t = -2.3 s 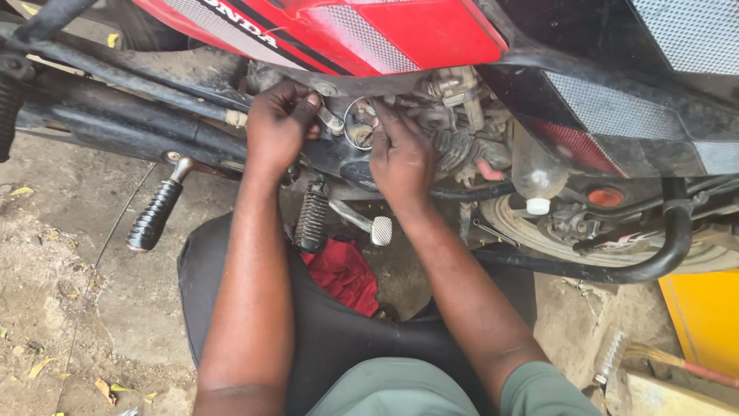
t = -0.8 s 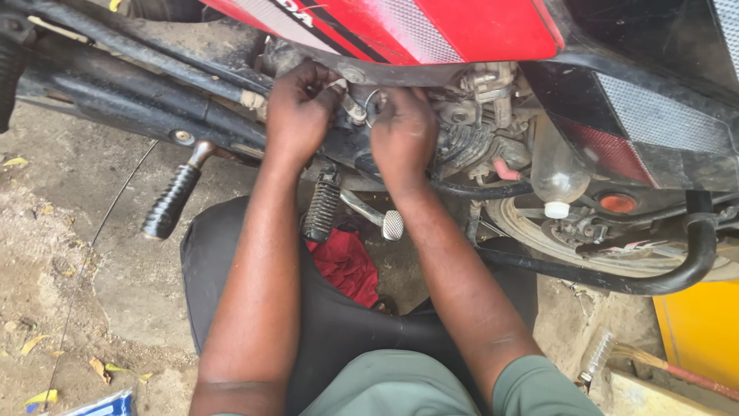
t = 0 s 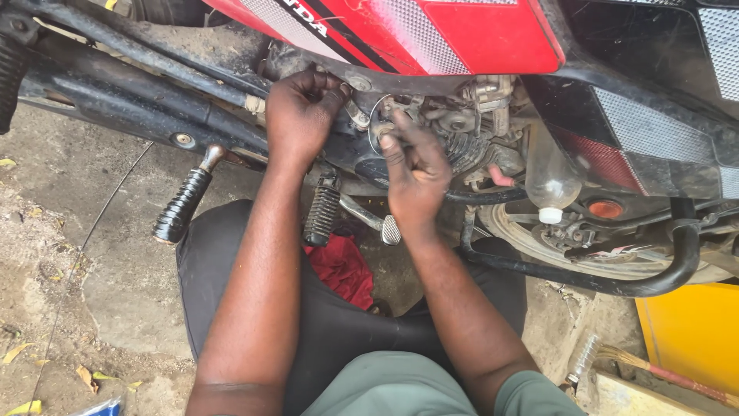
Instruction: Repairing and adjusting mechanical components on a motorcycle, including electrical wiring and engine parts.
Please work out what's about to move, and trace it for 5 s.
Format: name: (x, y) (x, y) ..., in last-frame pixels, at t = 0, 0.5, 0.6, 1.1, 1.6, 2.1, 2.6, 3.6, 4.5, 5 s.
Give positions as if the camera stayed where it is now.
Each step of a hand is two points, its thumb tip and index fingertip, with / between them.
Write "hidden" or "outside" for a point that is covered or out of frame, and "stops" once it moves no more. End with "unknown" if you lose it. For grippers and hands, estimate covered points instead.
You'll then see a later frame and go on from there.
thin steel clutch cable: (371, 119) (374, 116) (377, 116) (374, 112) (372, 107) (373, 104) (374, 110) (375, 107) (396, 109) (393, 104)
left hand: (345, 90)/(341, 91) (348, 89)/(346, 89) (348, 90)/(347, 90) (348, 91)/(344, 90) (346, 91)/(342, 91) (347, 90)/(343, 88) (344, 94)/(337, 90) (345, 101)/(343, 93) (346, 107)/(349, 98) (345, 100)/(345, 92)
right hand: (388, 141)/(398, 120) (402, 116)/(402, 96) (407, 116)/(400, 94) (396, 116)/(382, 86) (385, 107)/(375, 87) (381, 102)/(377, 95) (384, 102)/(379, 106) (379, 100)/(383, 104) (373, 100)/(380, 92) (370, 99)/(375, 92)

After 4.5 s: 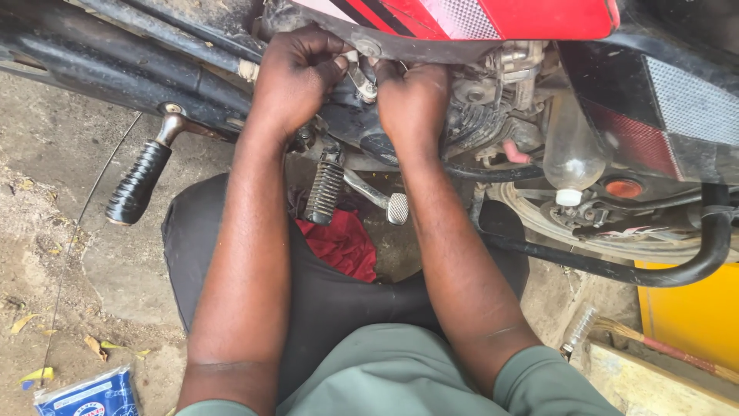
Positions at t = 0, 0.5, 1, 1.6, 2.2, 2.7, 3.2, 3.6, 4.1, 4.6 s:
right hand: (377, 54)/(384, 45) (373, 54)/(379, 46) (373, 54)/(386, 59) (375, 52)/(389, 50) (372, 54)/(385, 53) (388, 62)/(392, 51) (392, 60)/(399, 48) (379, 53)/(392, 49) (372, 59)/(388, 58) (387, 58)/(394, 51)

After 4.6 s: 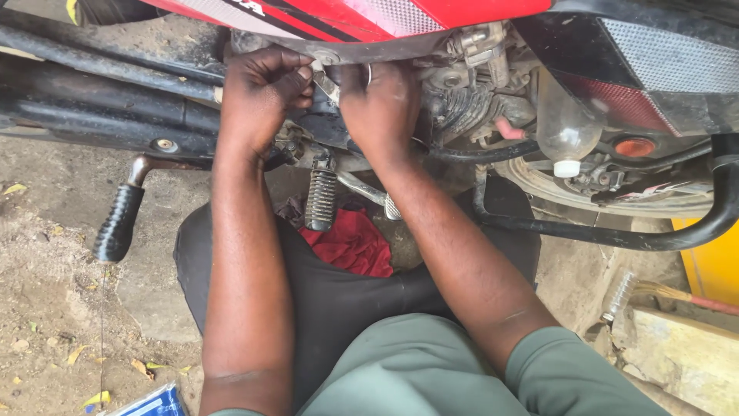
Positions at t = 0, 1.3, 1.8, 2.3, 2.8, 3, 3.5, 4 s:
thin steel clutch cable: (369, 75) (358, 75) (359, 68) (336, 63) (325, 112) (320, 112) (323, 101) (339, 120)
small metal cable clamp with screw: (316, 65) (314, 65) (313, 67) (309, 98) (313, 94) (309, 85) (311, 90) (318, 87)
left hand: (308, 71)/(311, 64) (309, 74)/(299, 82) (314, 77)/(300, 94) (322, 114)/(316, 136) (320, 96)/(317, 121) (312, 86)/(296, 90) (313, 98)/(305, 97) (319, 97)/(312, 76)
right hand: (349, 59)/(355, 50) (343, 76)/(353, 53) (342, 78)/(347, 60) (338, 72)/(345, 58) (351, 75)/(365, 62) (350, 78)/(357, 77) (338, 115)/(348, 118) (374, 147)/(381, 148)

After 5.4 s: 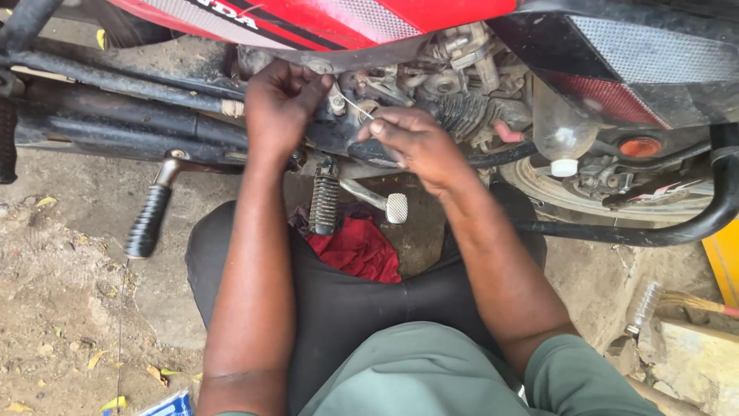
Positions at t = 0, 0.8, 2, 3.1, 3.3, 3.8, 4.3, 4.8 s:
thin steel clutch cable: (351, 102) (373, 116) (422, 145) (423, 138) (383, 130) (373, 127) stops
small metal cable clamp with screw: (375, 121) (402, 141) (461, 160) (432, 155) (427, 167) (414, 165) stops
left hand: (326, 78)/(313, 81) (345, 68)/(319, 84) (405, 145)/(401, 144) (406, 162)/(406, 155) (430, 175)/(420, 161) (417, 169)/(408, 167) stops
right hand: (370, 126)/(359, 138) (402, 148)/(395, 156) (461, 167)/(462, 148) (435, 157)/(428, 146) (429, 161)/(424, 155) (418, 158)/(407, 168) (422, 165)/(417, 162) (420, 162)/(410, 163)

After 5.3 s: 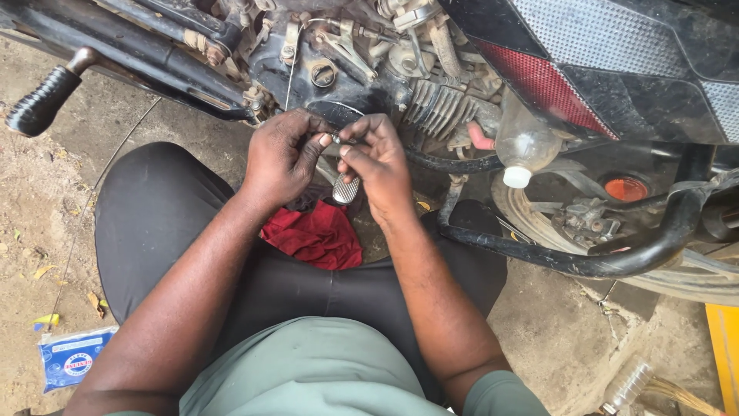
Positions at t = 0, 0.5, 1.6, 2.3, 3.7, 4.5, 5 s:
thin steel clutch cable: (290, 86) (290, 86) (293, 95) (290, 95) (292, 97) (262, 32) hidden
small metal cable clamp with screw: (335, 139) (332, 139) (310, 169) (313, 170) (302, 145) (266, 33) (257, 29)
left hand: (327, 138)/(320, 132) (327, 138)/(322, 132) (289, 115)/(291, 94) (295, 115)/(291, 93) (295, 118)/(292, 97) (264, 36)/(270, 24) (259, 14)/(256, 9)
right hand: (343, 144)/(347, 133) (344, 140)/(338, 136) (321, 170)/(318, 160) (317, 179)/(319, 169) (305, 151)/(308, 144) (259, 36)/(262, 29) (256, 40)/(257, 22)

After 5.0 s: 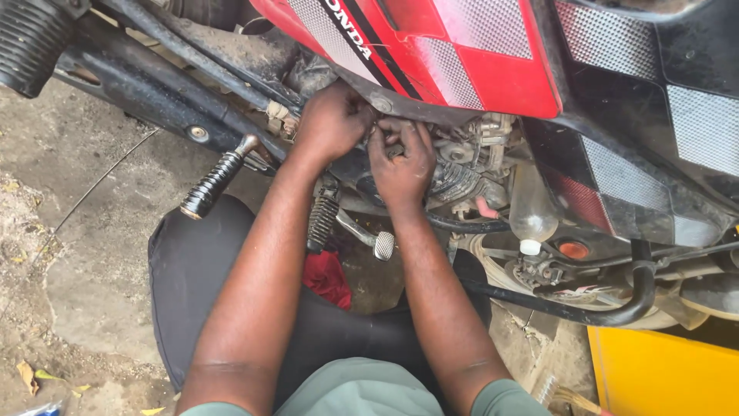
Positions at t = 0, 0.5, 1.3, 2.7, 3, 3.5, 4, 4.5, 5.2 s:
left hand: (372, 109)/(362, 101) (368, 98)/(359, 104) (361, 111)/(357, 104) (376, 125)/(376, 113) (375, 125)/(363, 112) (368, 123)/(367, 111) (371, 126)/(371, 117) (374, 125)/(375, 119) (360, 134)/(361, 122)
right hand: (376, 132)/(385, 122) (367, 127)/(379, 116) (389, 127)/(396, 116) (393, 119)/(405, 112) (391, 121)/(404, 115) (390, 123)/(405, 115) (397, 128)/(415, 121) (390, 129)/(407, 123) (389, 129)/(407, 122)

